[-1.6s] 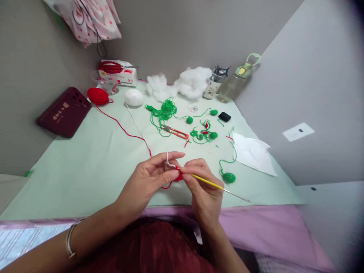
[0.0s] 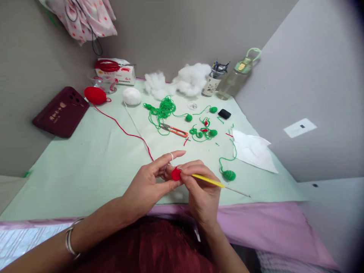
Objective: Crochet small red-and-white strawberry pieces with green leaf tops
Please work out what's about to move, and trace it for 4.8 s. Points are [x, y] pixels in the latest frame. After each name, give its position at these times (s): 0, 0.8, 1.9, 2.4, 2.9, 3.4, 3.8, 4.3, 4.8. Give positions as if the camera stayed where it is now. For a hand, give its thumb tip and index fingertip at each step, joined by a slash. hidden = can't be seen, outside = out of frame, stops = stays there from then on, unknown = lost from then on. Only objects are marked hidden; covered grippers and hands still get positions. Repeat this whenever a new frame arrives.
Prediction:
yellow-handled crochet hook: [209, 180] [207, 190] [216, 173] [216, 166] [226, 178] [216, 205] [217, 173] [208, 170] [209, 168]
small red-and-white crochet piece: [176, 174] [176, 173] [179, 175] [178, 174] [176, 174] [177, 172] [182, 169] [181, 171] [183, 178]
left hand: [186, 179]/[184, 152] [180, 168]/[178, 150] [183, 168]/[184, 154] [180, 172]/[181, 153] [178, 171]/[180, 153] [179, 173]/[180, 156] [180, 168]/[178, 150] [185, 175]/[182, 152] [175, 170]/[181, 156]
right hand: [180, 173]/[184, 174] [180, 176]/[177, 173] [196, 167]/[189, 166] [201, 163]/[194, 166] [202, 172]/[191, 174] [193, 184]/[182, 180] [198, 167]/[192, 167] [191, 167]/[184, 167] [194, 168]/[188, 175]

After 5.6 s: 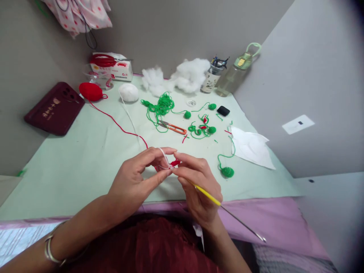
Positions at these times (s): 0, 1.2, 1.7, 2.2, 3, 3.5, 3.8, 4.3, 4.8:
yellow-handled crochet hook: [209, 196] [198, 205] [219, 183] [212, 178] [212, 175] [216, 166] [221, 173] [213, 210] [219, 179]
small red-and-white crochet piece: [175, 164] [173, 170] [170, 173] [172, 170] [173, 170] [173, 174] [171, 174] stops
left hand: [171, 167]/[177, 153] [176, 166]/[173, 150] [176, 170]/[177, 152] [179, 169]/[178, 149] [183, 175]/[185, 155] [174, 167]/[179, 154] [172, 165]/[177, 154] [177, 169]/[177, 150] [177, 171]/[176, 149]
right hand: [180, 176]/[170, 172] [179, 177]/[172, 170] [193, 175]/[186, 172] [186, 170]/[179, 167] [189, 169]/[181, 168] [199, 165]/[190, 166] [200, 170]/[190, 170] [185, 186]/[175, 179] [196, 172]/[185, 173]

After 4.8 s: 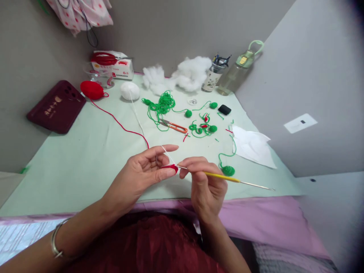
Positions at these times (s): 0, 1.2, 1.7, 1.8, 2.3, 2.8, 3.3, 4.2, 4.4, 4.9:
yellow-handled crochet hook: [220, 177] [225, 206] [196, 217] [218, 192] [198, 202] [216, 170] [226, 174] [190, 216] [225, 178] [224, 179]
left hand: [177, 169]/[177, 147] [168, 167]/[178, 151] [181, 171]/[183, 152] [176, 165]/[179, 152] [180, 166]/[180, 146] [180, 171]/[182, 151] [176, 168]/[179, 153] [179, 168]/[180, 149] [175, 164]/[178, 148] [177, 160]/[181, 151]
right hand: [197, 170]/[186, 171] [194, 185]/[180, 180] [178, 184]/[169, 177] [190, 177]/[181, 170] [179, 175]/[172, 167] [192, 164]/[185, 163] [202, 171]/[190, 172] [181, 185]/[169, 175] [200, 171]/[188, 168] [195, 169]/[186, 164]

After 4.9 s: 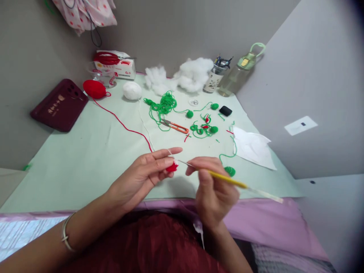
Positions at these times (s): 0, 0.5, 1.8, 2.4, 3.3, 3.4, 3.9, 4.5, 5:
yellow-handled crochet hook: [226, 179] [218, 162] [218, 173] [209, 191] [217, 160] [221, 163] [187, 209] [201, 199] [218, 169]
small red-and-white crochet piece: [172, 167] [178, 171] [176, 171] [177, 173] [177, 172] [176, 172] [177, 167] [178, 168] [179, 169]
left hand: [179, 160]/[183, 151] [181, 168]/[184, 151] [180, 166]/[180, 147] [182, 166]/[182, 146] [179, 167]/[182, 153] [179, 166]/[182, 153] [183, 167]/[182, 147] [185, 166]/[184, 147] [184, 170]/[186, 152]
right hand: [197, 168]/[188, 163] [203, 161]/[193, 163] [199, 166]/[189, 166] [184, 173]/[176, 167] [206, 160]/[194, 164] [207, 163]/[195, 166] [180, 178]/[170, 170] [184, 174]/[175, 167] [195, 163]/[186, 161]

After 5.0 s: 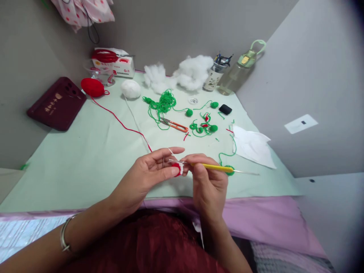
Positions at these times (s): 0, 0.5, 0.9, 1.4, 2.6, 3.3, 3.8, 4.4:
yellow-handled crochet hook: [217, 168] [226, 170] [222, 197] [229, 176] [189, 212] [194, 205] [192, 201] [223, 171]
small red-and-white crochet piece: [177, 168] [175, 171] [178, 168] [177, 174] [171, 168] [180, 165] [178, 159] [178, 169]
left hand: [183, 169]/[185, 150] [178, 168]/[182, 152] [183, 169]/[183, 147] [176, 162]/[184, 151] [177, 154]/[179, 141] [179, 166]/[179, 147] [177, 161]/[174, 142] [181, 162]/[183, 145]
right hand: [193, 162]/[185, 160] [205, 166]/[194, 167] [195, 176]/[184, 171] [204, 172]/[190, 174] [176, 179]/[165, 174] [185, 177]/[175, 168] [178, 172]/[174, 161] [202, 163]/[190, 164]

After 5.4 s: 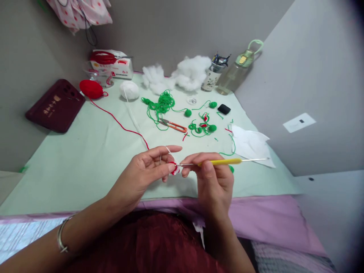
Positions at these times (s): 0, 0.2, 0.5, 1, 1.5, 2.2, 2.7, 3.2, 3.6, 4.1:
yellow-handled crochet hook: [223, 162] [224, 191] [227, 182] [217, 181] [220, 160] [194, 211] [225, 170] [214, 204] [187, 207] [217, 177]
small red-and-white crochet piece: [175, 168] [174, 168] [170, 162] [172, 163] [176, 166] [177, 165] [183, 180] [175, 169] stops
left hand: [180, 164]/[182, 149] [179, 163]/[179, 143] [179, 159]/[181, 148] [181, 159]/[184, 150] [178, 161]/[182, 148] [183, 167]/[183, 149] [177, 171]/[183, 162] [177, 164]/[178, 157] [182, 166]/[182, 148] [182, 165]/[181, 146]
right hand: [203, 161]/[192, 162] [192, 175]/[180, 172] [197, 168]/[184, 165] [192, 168]/[184, 161] [204, 159]/[194, 160] [183, 177]/[173, 170] [203, 170]/[193, 174] [186, 180]/[177, 172] [178, 180]/[169, 173] [189, 168]/[180, 164]

